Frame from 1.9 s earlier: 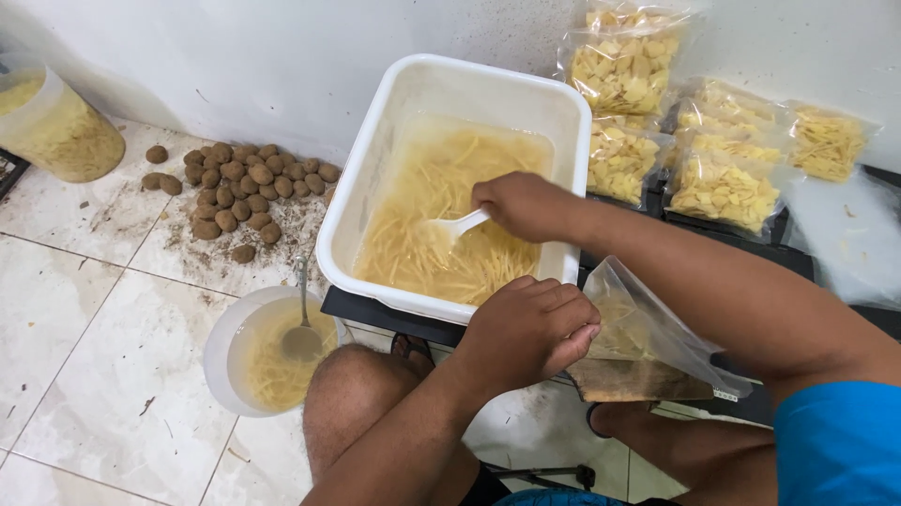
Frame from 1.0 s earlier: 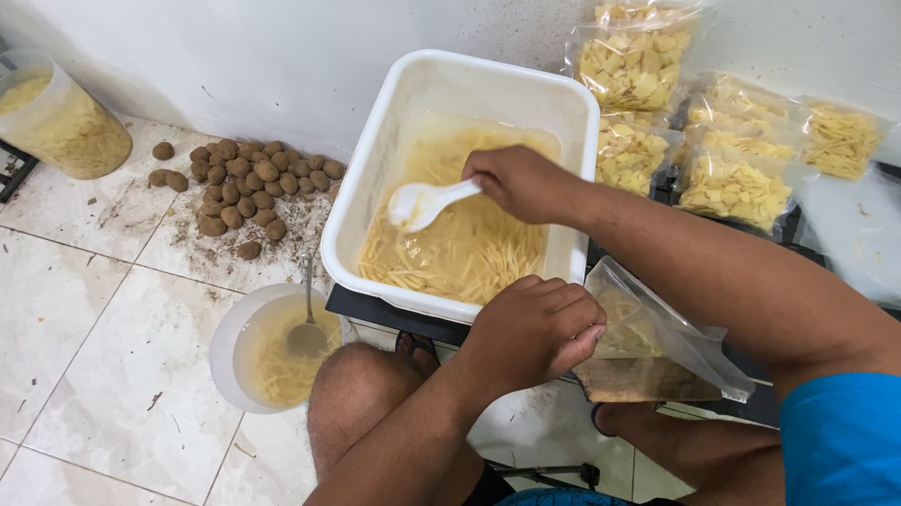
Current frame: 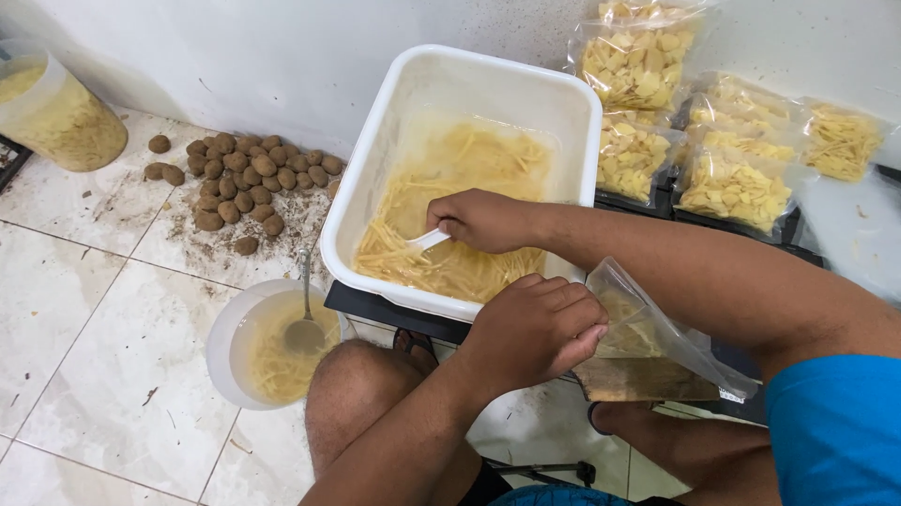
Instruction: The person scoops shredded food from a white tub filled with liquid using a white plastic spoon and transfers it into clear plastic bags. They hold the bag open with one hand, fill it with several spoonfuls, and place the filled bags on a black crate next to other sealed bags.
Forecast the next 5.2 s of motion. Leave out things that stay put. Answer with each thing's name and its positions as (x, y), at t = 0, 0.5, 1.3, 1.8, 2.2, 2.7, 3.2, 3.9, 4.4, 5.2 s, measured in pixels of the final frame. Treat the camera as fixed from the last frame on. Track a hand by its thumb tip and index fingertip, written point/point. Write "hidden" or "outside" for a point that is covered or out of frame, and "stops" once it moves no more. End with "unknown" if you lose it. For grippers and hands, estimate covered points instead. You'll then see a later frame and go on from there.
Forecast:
white plastic spoon: (427, 240) (441, 225) (495, 254) (495, 255) (499, 258) (492, 245) (488, 253) (675, 195) (736, 272) (721, 298)
right hand: (442, 227)/(436, 235) (466, 210)/(453, 218) (517, 234)/(514, 244) (521, 237)/(517, 244) (525, 241)/(519, 249) (525, 224)/(519, 234) (523, 225)/(513, 236) (756, 177)/(732, 187) (840, 260)/(804, 263) (772, 336)/(759, 333)

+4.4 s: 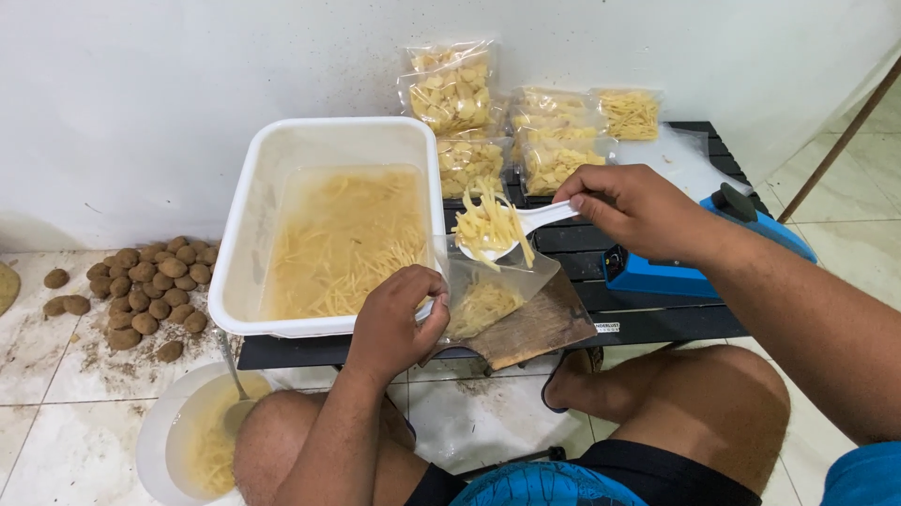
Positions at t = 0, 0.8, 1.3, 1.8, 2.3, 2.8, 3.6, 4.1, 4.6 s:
white plastic spoon: (524, 222) (512, 242) (503, 256) hidden hidden hidden (486, 299) (521, 280) hidden
clear plastic bag with potato shreds: (493, 291) (490, 281) (498, 279) (489, 285) (514, 306) (498, 306) (494, 297) (506, 292) (492, 284)
left hand: (444, 297)/(442, 303) (453, 296)/(455, 295) (445, 290)/(453, 285) (449, 294)/(455, 290) (465, 292)/(469, 287) (459, 297)/(464, 292) stops
right hand: (575, 191)/(562, 201) (566, 260)/(560, 262) (550, 238)/(560, 239) (518, 260)/(524, 266) (543, 271)/(566, 266) (521, 305)/(533, 303) (516, 289)/(529, 290) (542, 269)/(562, 270) (517, 278)/(538, 275)

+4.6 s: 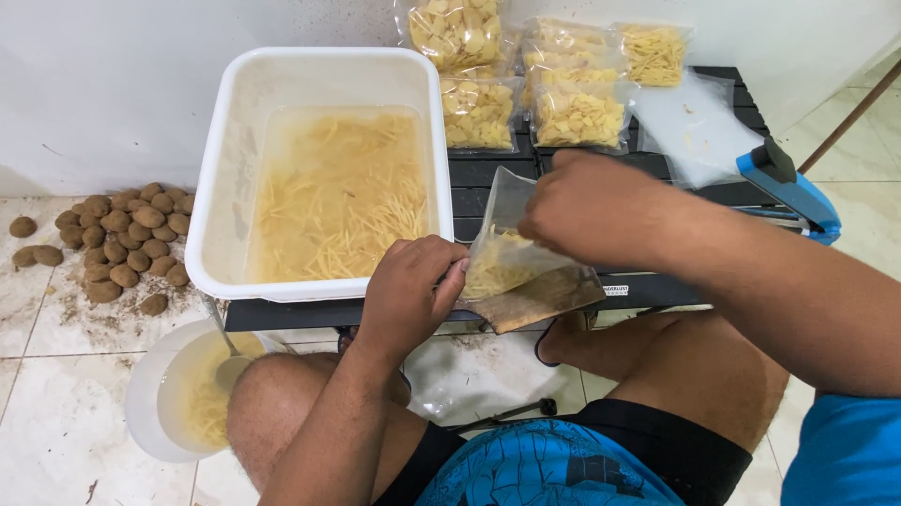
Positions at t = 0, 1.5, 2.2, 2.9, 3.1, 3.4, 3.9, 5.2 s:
white plastic spoon: hidden (403, 133) (380, 218) (351, 183) (354, 177) (365, 194) (389, 231) (392, 154)
clear plastic bag with potato shreds: (508, 250) (509, 225) (508, 233) (512, 238) stops
left hand: (468, 265)/(473, 257) (449, 267)/(450, 269) (451, 273)/(450, 272) (457, 275)/(455, 271) stops
right hand: (536, 244)/(559, 241) (423, 75)/(416, 99) (389, 191)/(384, 206) (379, 152)/(369, 167) (386, 146)/(378, 160) (389, 161)/(382, 174) (411, 200)/(406, 212) (432, 126)/(417, 136)

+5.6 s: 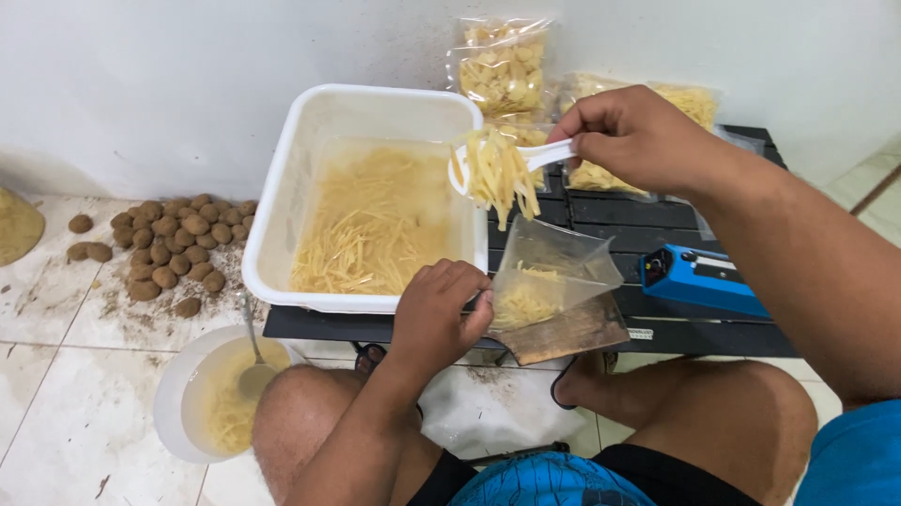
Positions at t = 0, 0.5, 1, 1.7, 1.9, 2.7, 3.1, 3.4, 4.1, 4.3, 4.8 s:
white plastic spoon: (518, 160) (588, 217) (561, 260) hidden hidden (562, 298) (569, 319) (557, 337) (548, 325) (552, 308) (564, 298)
clear plastic bag with potato shreds: (546, 275) (545, 285) (544, 279) (547, 300) (575, 306) (563, 304) (564, 312) (557, 317) (555, 317) stops
left hand: (485, 295)/(484, 294) (487, 290)/(487, 290) (491, 293)/(489, 292) (523, 303)/(525, 296) (545, 300)/(549, 292) (515, 290)/(520, 286) (513, 297)/(514, 297) (514, 300)/(512, 302) (512, 293)/(518, 291) stops
right hand: (573, 139)/(553, 153) (654, 211)/(627, 210) (618, 254)/(613, 248) (582, 293)/(594, 303) (644, 274)/(648, 284) (595, 270)/(603, 282) (604, 283)/(624, 292) (576, 305)/(601, 312) (563, 294)/(573, 301) (550, 285)/(561, 293) (581, 270)/(588, 279)

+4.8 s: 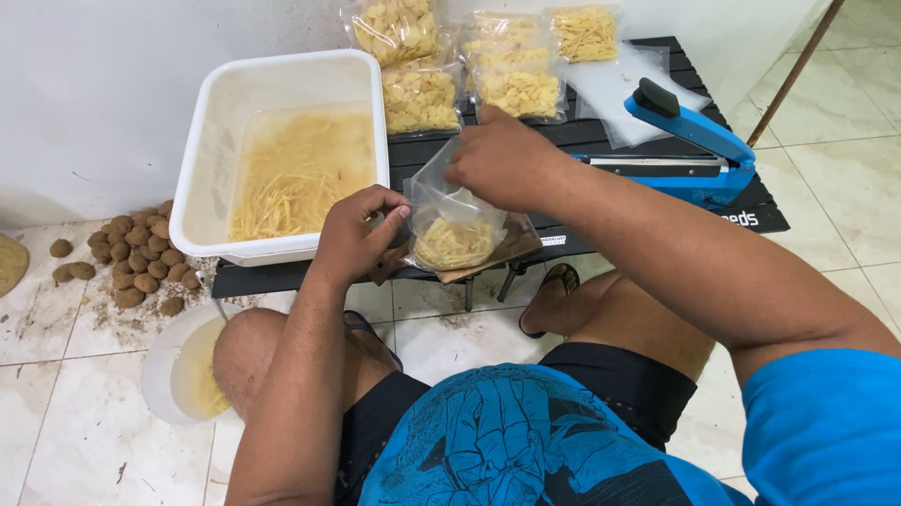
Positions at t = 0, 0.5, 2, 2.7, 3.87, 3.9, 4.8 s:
white plastic spoon: (459, 207) (462, 205) (440, 228) (451, 168) (294, 184) (292, 191) (278, 187)
clear plastic bag with potato shreds: (453, 218) (455, 220) (452, 223) (455, 200) (432, 194) (432, 196) (441, 218)
left hand: (405, 207)/(413, 205) (404, 210)/(408, 213) (408, 206)/(416, 204) (404, 210)/(410, 209) (394, 213)/(395, 218) (395, 214)/(396, 218) (396, 229)/(398, 231)
right hand: (470, 178)/(476, 185) (482, 186)/(482, 185) (449, 195)/(461, 195) (482, 130)/(481, 134) (298, 160)/(301, 173) (296, 169)/(298, 181) (291, 167)/(290, 175)

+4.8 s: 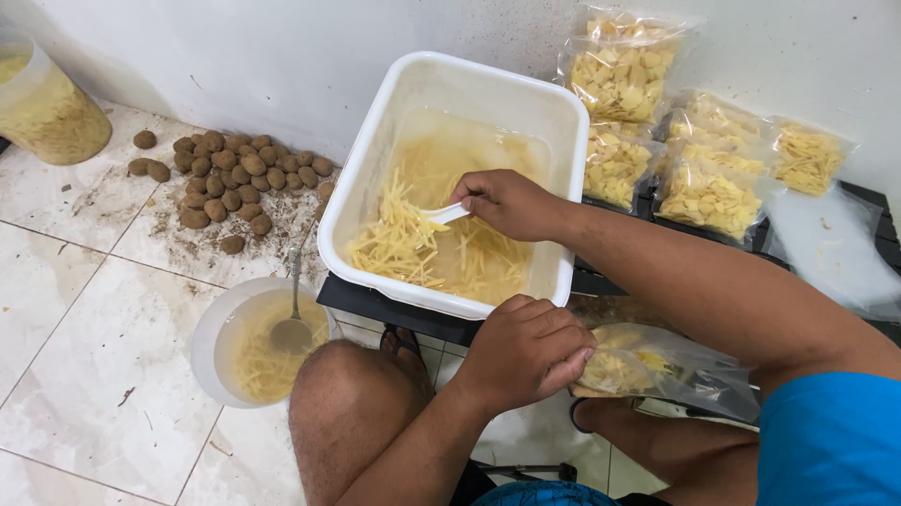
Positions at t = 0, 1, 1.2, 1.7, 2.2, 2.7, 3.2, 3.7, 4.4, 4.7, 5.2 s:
white plastic spoon: (438, 215) (453, 243) (445, 249) (455, 226) (423, 227) (433, 249) (432, 243) (434, 235) (424, 238) (426, 230) (439, 241)
right hand: (463, 200)/(455, 206) (495, 226)/(481, 232) (493, 231)/(480, 237) (505, 209)/(485, 210) (458, 217)/(446, 221) (475, 232)/(463, 238) (469, 228)/(458, 232) (473, 224)/(462, 226) (470, 225)/(458, 227) (472, 220)/(460, 221) (491, 227)/(479, 230)

